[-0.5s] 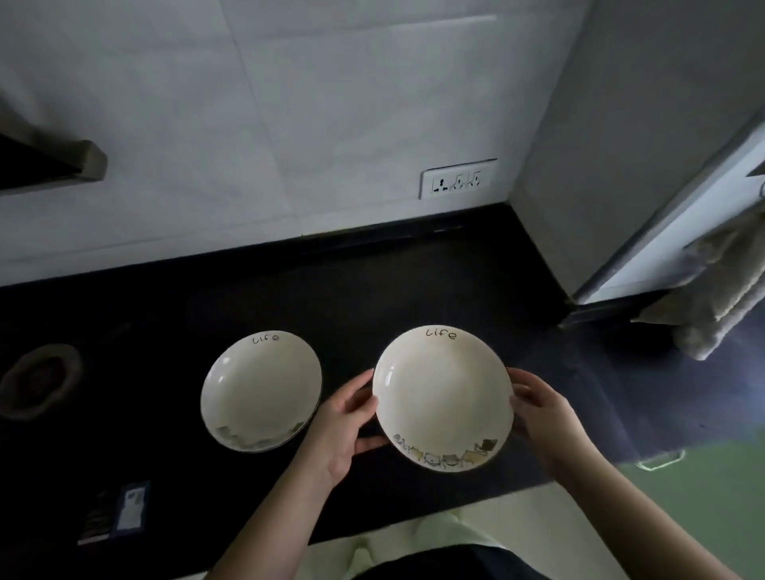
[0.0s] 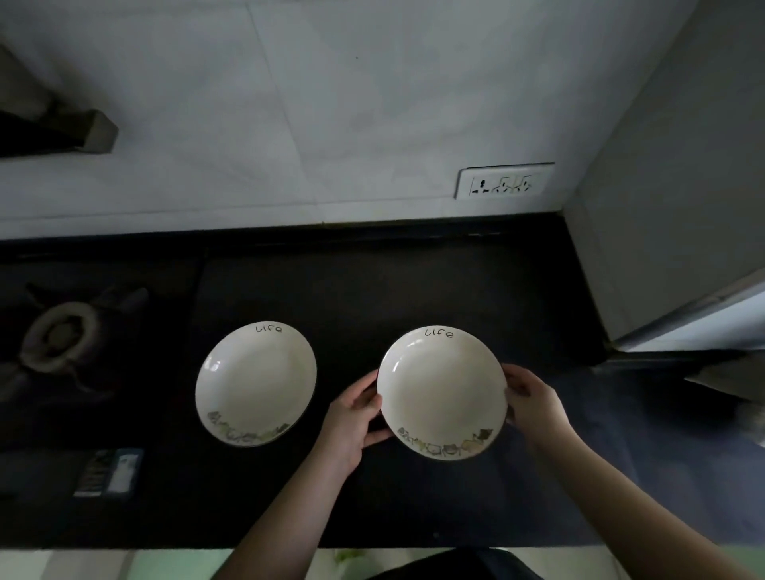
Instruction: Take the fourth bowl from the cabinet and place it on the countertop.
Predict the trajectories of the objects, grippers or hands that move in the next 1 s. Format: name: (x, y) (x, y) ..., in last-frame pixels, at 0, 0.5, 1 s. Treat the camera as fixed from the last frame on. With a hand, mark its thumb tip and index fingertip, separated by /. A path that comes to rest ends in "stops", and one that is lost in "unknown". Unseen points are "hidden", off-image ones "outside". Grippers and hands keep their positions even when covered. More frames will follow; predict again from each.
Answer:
white bowl with cartoon print: (442, 392) (455, 383) (457, 378)
left hand: (384, 395)/(380, 368) (400, 388)/(397, 360) (402, 385)/(397, 359)
right hand: (496, 386)/(495, 368) (505, 371)/(508, 353) (506, 365)/(506, 348)

